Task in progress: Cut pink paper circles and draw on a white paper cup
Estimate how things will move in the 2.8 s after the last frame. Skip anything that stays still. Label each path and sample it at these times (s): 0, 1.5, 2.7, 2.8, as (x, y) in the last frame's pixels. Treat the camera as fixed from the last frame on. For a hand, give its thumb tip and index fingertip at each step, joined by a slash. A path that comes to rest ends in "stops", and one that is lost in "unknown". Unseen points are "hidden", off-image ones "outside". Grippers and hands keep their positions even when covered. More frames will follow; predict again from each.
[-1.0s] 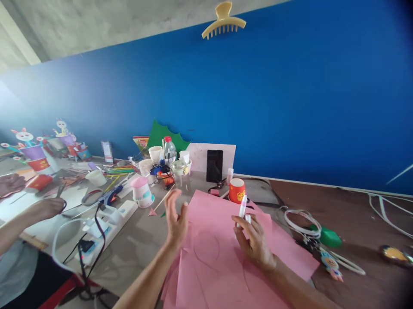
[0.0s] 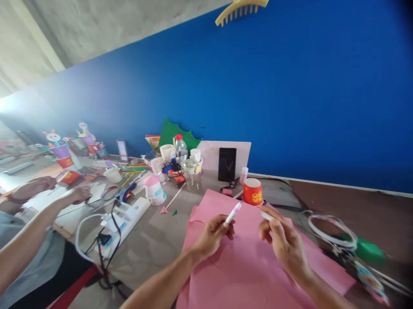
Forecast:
white and pink marker pen: (232, 215) (246, 223) (254, 227) (257, 221)
left hand: (231, 223)/(234, 225) (236, 230)/(240, 237) (241, 237)/(243, 247) (238, 232)/(241, 228)
right hand: (270, 219)/(260, 210) (268, 209)/(260, 211) (248, 224)/(245, 233) (255, 217)/(251, 225)

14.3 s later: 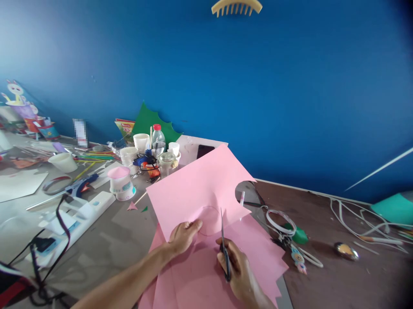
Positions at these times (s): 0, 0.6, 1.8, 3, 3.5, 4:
pink paper sheet with traced circle: (197, 192) (198, 194) hidden (204, 199) (211, 201) (213, 203)

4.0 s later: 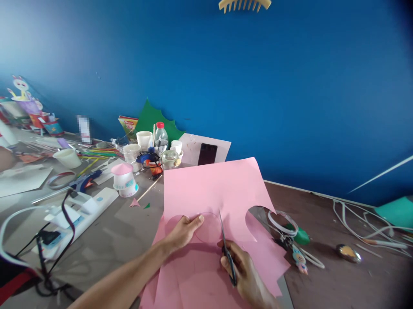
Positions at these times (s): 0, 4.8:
right hand: (220, 253)/(216, 251) (219, 260)/(221, 268)

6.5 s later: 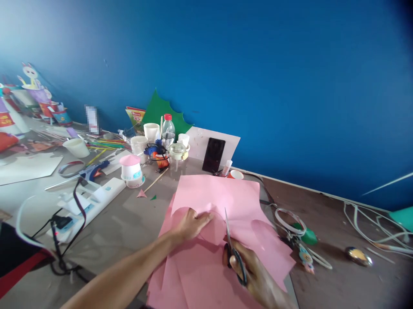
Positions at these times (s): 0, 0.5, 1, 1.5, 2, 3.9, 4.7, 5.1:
pink paper sheet with traced circle: (219, 209) (214, 204) (213, 207) (214, 207) (216, 204) (220, 213) (224, 220) hidden
black-handled scissors: (231, 249) (238, 246) (241, 247) (241, 255) (248, 259) (247, 262) (242, 262) (244, 265)
left hand: (213, 215)/(196, 225) (214, 218)/(200, 229) (211, 218)/(199, 227) (213, 220)/(197, 226) (214, 221)/(197, 226) (209, 205)/(198, 211) (215, 219)/(195, 225) unknown
right hand: (230, 256)/(222, 250) (247, 245)/(232, 261) (253, 240)/(226, 248) (253, 253)/(225, 253) (252, 258)/(231, 253) (238, 258)/(240, 268) (237, 264)/(236, 260) (236, 257)/(239, 258)

